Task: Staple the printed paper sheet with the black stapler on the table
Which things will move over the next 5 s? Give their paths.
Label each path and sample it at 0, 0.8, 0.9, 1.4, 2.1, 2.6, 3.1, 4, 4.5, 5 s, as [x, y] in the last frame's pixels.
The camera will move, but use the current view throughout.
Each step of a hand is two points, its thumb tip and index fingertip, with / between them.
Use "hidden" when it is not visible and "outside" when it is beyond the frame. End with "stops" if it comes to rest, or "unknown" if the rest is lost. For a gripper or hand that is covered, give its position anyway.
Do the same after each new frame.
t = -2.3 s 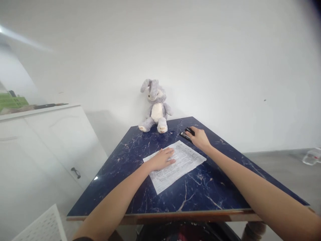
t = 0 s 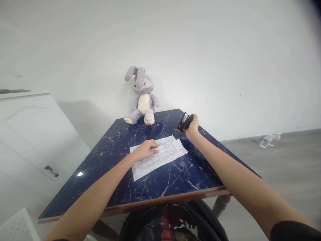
black stapler: [185, 123] [167, 138] [166, 144] [165, 146] [163, 145] [169, 132] [158, 154] [191, 143] [202, 137] [202, 137]
printed paper sheet: [158, 156] [157, 156] [157, 155] [156, 154] [155, 154] [156, 150] [152, 151] [167, 151] [168, 150] [163, 143]
left hand: [159, 151]/[162, 147] [158, 150]/[159, 148] [158, 150]/[159, 148] [158, 150]/[157, 149] [157, 150]/[156, 149] [155, 148]/[156, 146] [154, 146]/[156, 145] [156, 146]/[157, 145] [157, 151]/[158, 148] [144, 132]/[146, 134]
right hand: [194, 113]/[187, 117] [168, 146]/[160, 135] [168, 152]/[159, 142] [167, 153]/[161, 146] [164, 150]/[161, 146] [166, 137]/[164, 133] [153, 154]/[160, 156] [186, 144]/[187, 142] [178, 133]/[178, 127] [161, 143]/[170, 133]

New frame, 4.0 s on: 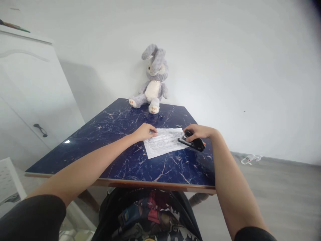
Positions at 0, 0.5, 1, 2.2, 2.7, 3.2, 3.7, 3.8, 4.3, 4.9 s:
black stapler: [192, 141] [202, 138] stops
printed paper sheet: [166, 142] [167, 142] [162, 134] hidden [161, 139] [159, 140] [164, 136] stops
left hand: [156, 135]/[157, 134] [157, 140]/[158, 137] [149, 118]/[149, 121] [147, 117]/[146, 122] [156, 137]/[157, 134] [154, 135]/[153, 133] [146, 134]/[145, 129] [146, 134]/[145, 128] [149, 130]/[148, 127] [147, 132]/[147, 127]
right hand: [188, 140]/[188, 139] [182, 129]/[182, 123] [161, 133]/[171, 127] unknown

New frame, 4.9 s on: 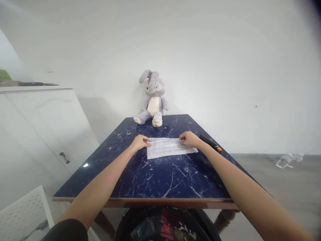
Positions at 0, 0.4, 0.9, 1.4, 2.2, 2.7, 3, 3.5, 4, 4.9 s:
printed paper sheet: [170, 147] [169, 147] [168, 149] [168, 149] [168, 149] [164, 151] stops
left hand: [152, 147]/[152, 141] [153, 147]/[155, 143] [155, 147]/[157, 144] [156, 149]/[156, 145] [154, 148]/[157, 145] [158, 147]/[159, 146] [158, 147]/[160, 146] [159, 148]/[161, 145] [159, 148]/[161, 147] [159, 149]/[165, 145]
right hand: [182, 144]/[181, 142] [181, 144]/[179, 144] [177, 145]/[176, 144] [179, 146]/[178, 144] [182, 145]/[180, 144] [175, 147]/[175, 146] [176, 148]/[177, 148] [175, 142]/[176, 140] [174, 148]/[174, 148] [177, 149]/[169, 145]

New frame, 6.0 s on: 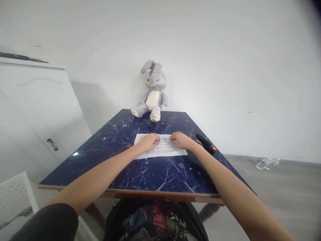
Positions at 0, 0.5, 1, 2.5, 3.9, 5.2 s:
black stapler: [206, 144] [206, 144] [203, 146] [171, 144] [167, 136] [165, 144]
left hand: [158, 142]/[160, 142] [159, 144]/[161, 143] [153, 142]/[157, 140] [157, 136]/[159, 135] [151, 124]/[155, 129] [158, 132]/[156, 126]
right hand: [173, 143]/[171, 143] [167, 143]/[167, 145] [194, 143]/[194, 137] [183, 146]/[173, 140] [171, 139]/[165, 133] [164, 142]/[163, 135]

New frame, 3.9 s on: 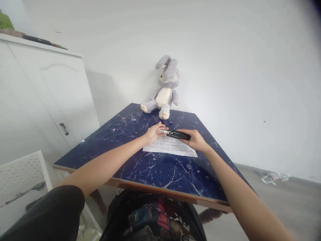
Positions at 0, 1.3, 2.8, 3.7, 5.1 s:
black stapler: [178, 135] [174, 143] stops
left hand: [162, 122]/[165, 127] [169, 130]/[167, 123] [139, 124]/[140, 123] [165, 130]/[164, 130] [165, 143]/[165, 141]
right hand: [181, 139]/[175, 132] [174, 141]/[173, 133] [198, 135]/[195, 132] [194, 134]/[190, 133] [196, 135]/[192, 134]

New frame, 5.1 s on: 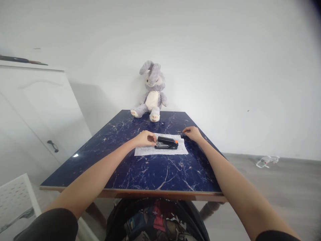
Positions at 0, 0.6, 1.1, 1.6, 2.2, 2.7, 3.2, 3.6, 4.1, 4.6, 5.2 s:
black stapler: [167, 143] [167, 143] [167, 143] [164, 143] [180, 148] [178, 149] stops
left hand: [156, 145]/[156, 143] [156, 146]/[156, 145] [152, 147]/[155, 142] [161, 146]/[160, 138] [161, 147]/[161, 144] [163, 144]/[162, 145] [157, 145]/[157, 143] [160, 143]/[160, 145] [161, 145]/[160, 145] [161, 146]/[163, 145] [162, 145]/[159, 144]
right hand: [186, 133]/[183, 132] [185, 133]/[182, 133] [172, 136]/[170, 137] [160, 144]/[162, 139] [174, 151]/[180, 147] [179, 145]/[176, 145] [182, 142]/[183, 144] [171, 140]/[174, 143] [172, 136]/[172, 141] [184, 133]/[181, 132] [186, 133]/[183, 133]

